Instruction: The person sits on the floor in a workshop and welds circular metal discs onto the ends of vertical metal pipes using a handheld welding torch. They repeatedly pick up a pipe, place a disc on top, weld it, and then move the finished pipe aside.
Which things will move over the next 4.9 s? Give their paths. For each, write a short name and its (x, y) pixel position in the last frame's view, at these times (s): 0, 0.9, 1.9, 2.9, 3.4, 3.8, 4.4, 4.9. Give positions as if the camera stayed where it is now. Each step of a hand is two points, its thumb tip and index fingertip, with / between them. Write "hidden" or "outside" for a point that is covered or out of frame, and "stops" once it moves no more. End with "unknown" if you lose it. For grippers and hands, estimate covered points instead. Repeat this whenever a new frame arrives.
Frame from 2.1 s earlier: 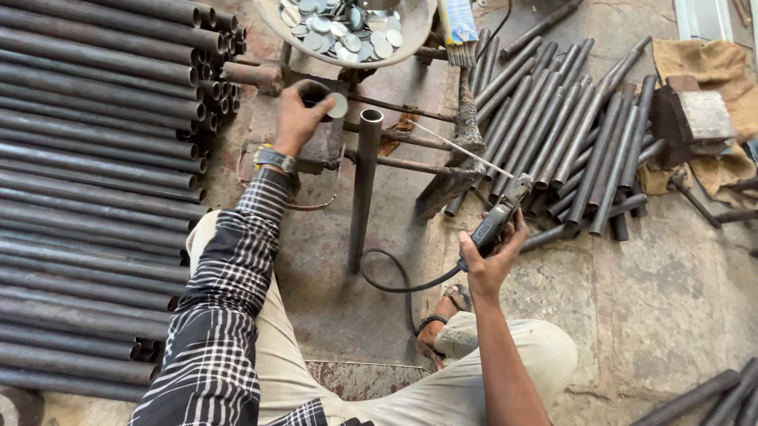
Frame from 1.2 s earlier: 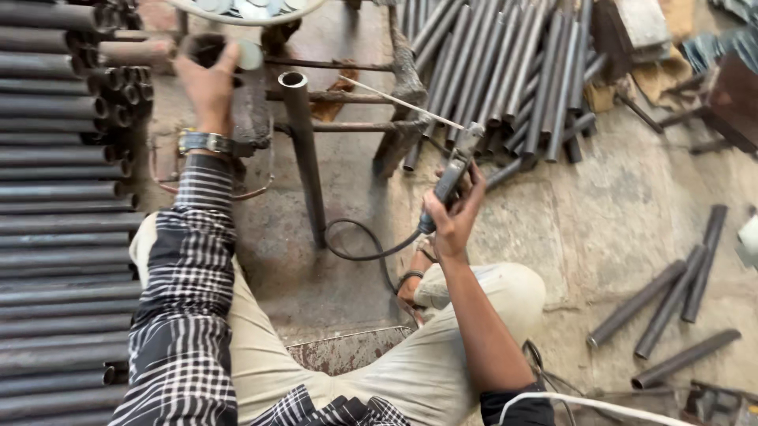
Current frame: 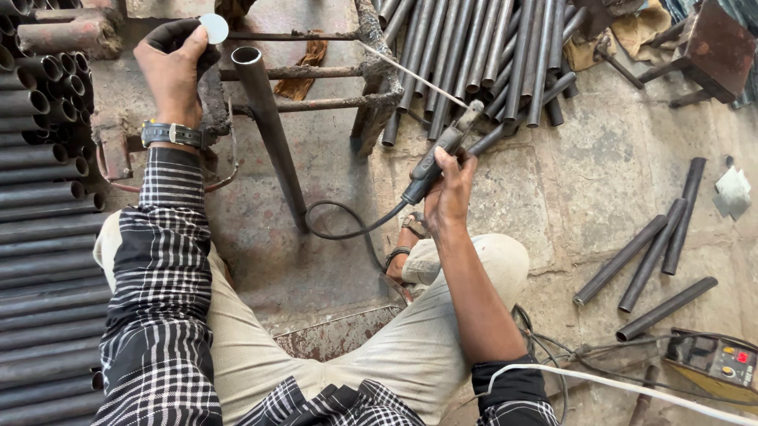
welding torch (electrode holder): (441, 154) (447, 161) (441, 157) (423, 108) (413, 157) (403, 152) (391, 154) (386, 149)
round metal disc: (212, 28) (229, 35) (243, 60) (232, 45) (246, 58) stops
left hand: (202, 27)/(200, 22) (226, 46)/(219, 36) (240, 68)/(231, 59) (234, 56)/(224, 44) (247, 63)/(239, 50) (247, 63)/(241, 53) (249, 65)/(241, 59) (215, 42)/(232, 65)
right hand: (438, 152)/(450, 144) (460, 157)/(452, 151) (434, 168)/(456, 149) (397, 125)/(435, 98) (397, 178)/(428, 144) (386, 179)/(415, 141) (374, 180)/(403, 139) (371, 180)/(399, 137)

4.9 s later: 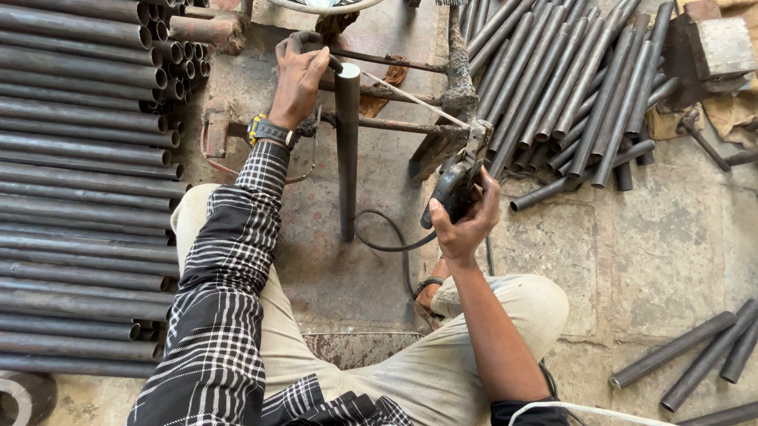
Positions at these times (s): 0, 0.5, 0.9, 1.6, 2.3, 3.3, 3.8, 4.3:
welding torch (electrode holder): (457, 178) (457, 176) (463, 180) (467, 176) (445, 177) (438, 177) (472, 179) (615, 221)
dark metal pipe: (347, 154) (347, 154) (347, 154) (343, 157) (343, 166) (341, 171) (342, 166) (338, 160)
left hand: (324, 51)/(329, 73) (323, 43)/(321, 26) (381, 197)/(372, 188) (360, 160)/(334, 140) (353, 171)/(330, 155) (350, 196)/(340, 195) (348, 200)/(334, 191) (351, 160)/(331, 145)
right hand: (437, 203)/(472, 169) (435, 197)/(475, 164) (441, 197)/(485, 166) (444, 196)/(482, 166) (424, 200)/(459, 167) (413, 198)/(452, 164) (444, 192)/(489, 164) (593, 228)/(630, 223)

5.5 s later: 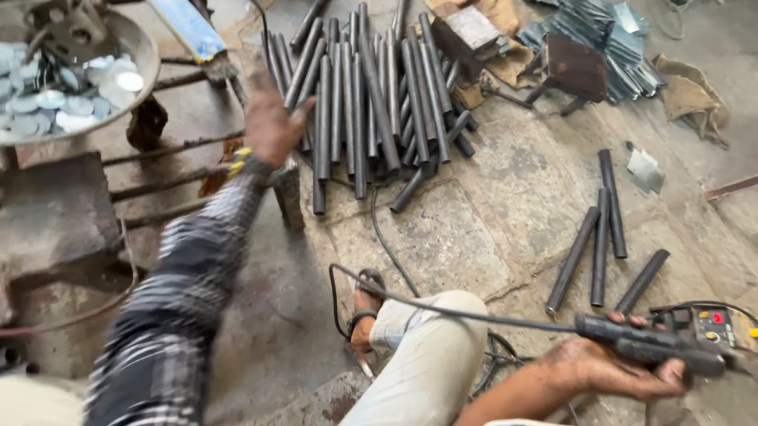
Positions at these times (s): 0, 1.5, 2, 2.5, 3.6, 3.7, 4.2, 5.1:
welding torch (electrode holder): (657, 347) hidden hidden (338, 227) (416, 223) (414, 220) (402, 227) (383, 218)
dark metal pipe: hidden outside outside outside (189, 217) (187, 227) (184, 250) (180, 259)
left hand: (313, 99)/(252, 49) (20, 365)/outside outside outside (215, 244)/(181, 231) (215, 249)/(183, 237) (214, 257)/(175, 250) (223, 269)/(212, 273)

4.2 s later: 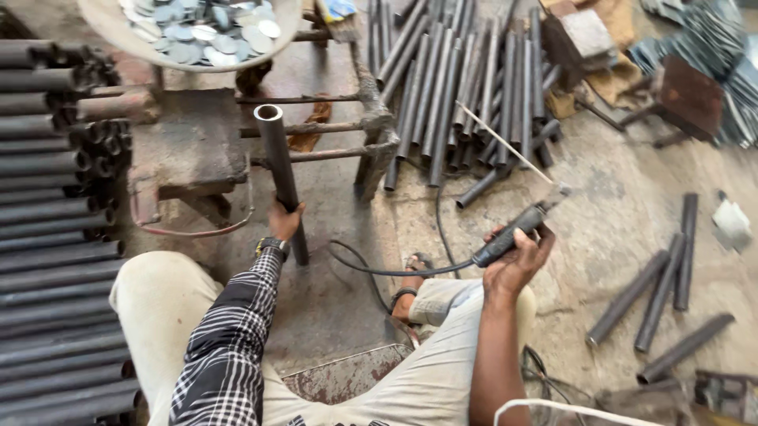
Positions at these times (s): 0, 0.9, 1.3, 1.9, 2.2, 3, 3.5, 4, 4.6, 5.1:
welding torch (electrode holder): (519, 230) (503, 215) (494, 210) (478, 210) (460, 205) (418, 201) (414, 198) (410, 198) stops
round metal disc: hidden hidden hidden (246, 13) (262, 80) (280, 120) stops
left hand: (308, 198)/(277, 182) (327, 213)/(312, 213) (234, 47)/(217, 32) (243, 16)/(236, 14) (254, 78)/(247, 69) (277, 125)/(269, 117) (282, 127)/(271, 112) (283, 127)/(273, 114) stops
right hand: (520, 234)/(536, 222) (503, 222)/(517, 206) (491, 221)/(508, 204) (474, 219)/(488, 203) (453, 215)/(471, 196) (404, 221)/(426, 194) (400, 220)/(424, 194) (396, 220)/(418, 192) stops

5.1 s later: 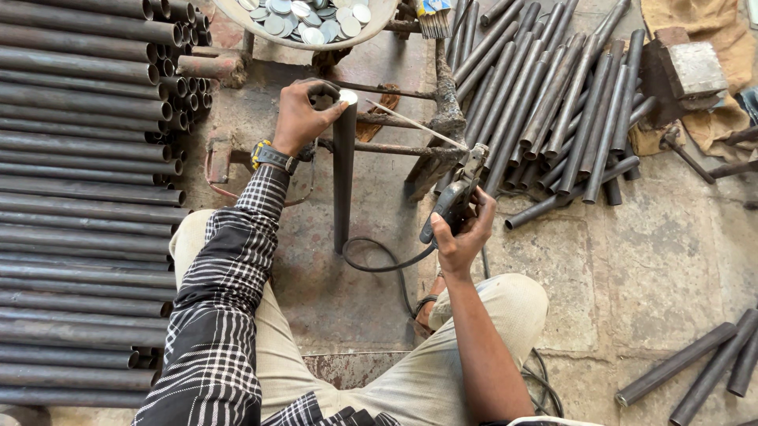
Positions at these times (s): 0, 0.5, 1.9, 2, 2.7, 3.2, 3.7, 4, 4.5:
welding torch (electrode holder): (455, 196) (455, 196) (451, 203) (450, 204) (454, 198) (443, 202) (435, 196) (428, 197) (428, 198)
left hand: (344, 103)/(336, 94) (336, 102)/(328, 88) (330, 93)/(328, 75) (328, 87)/(326, 72) (351, 177)/(337, 160) (354, 176)/(335, 156) (349, 184)/(334, 167) (352, 217)/(335, 205) (359, 236)/(338, 225)
right hand: (436, 217)/(465, 191) (438, 214)/(468, 189) (428, 218)/(464, 187) (429, 217)/(466, 187) (432, 220)/(469, 191) (425, 221)/(458, 193) (415, 219)/(451, 188) (408, 220)/(444, 188) (405, 219)/(440, 188)

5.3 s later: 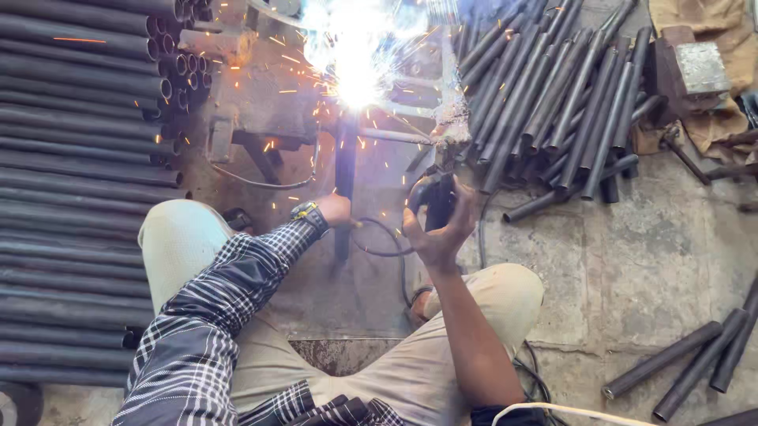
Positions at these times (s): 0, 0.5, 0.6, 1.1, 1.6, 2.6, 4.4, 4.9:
welding torch (electrode holder): (436, 193) (514, 199) (547, 216) (676, 368) outside (670, 307) (547, 209) (566, 208)
dark metal pipe: (346, 175) (340, 174) (338, 173) (366, 199) (511, 169) (576, 122) stops
round metal disc: (341, 92) (340, 90) (339, 91) (398, 144) hidden hidden hidden hidden
dark metal pipe: hidden hidden hidden hidden hidden hidden (15, 116) outside
left hand: (361, 228)/(344, 214) (348, 186)/(310, 165) (346, 181)/(318, 163) (376, 212)/(371, 190) (520, 167)/(534, 124) (295, 63)/(264, 33) (165, 132)/(97, 137) (49, 89)/(56, 90)
right hand: (410, 210)/(447, 180) (488, 217)/(536, 201) (524, 228)/(570, 220) (674, 375)/(704, 382) outside (662, 318)/(699, 320) (556, 196)/(575, 194) (561, 191)/(580, 188)

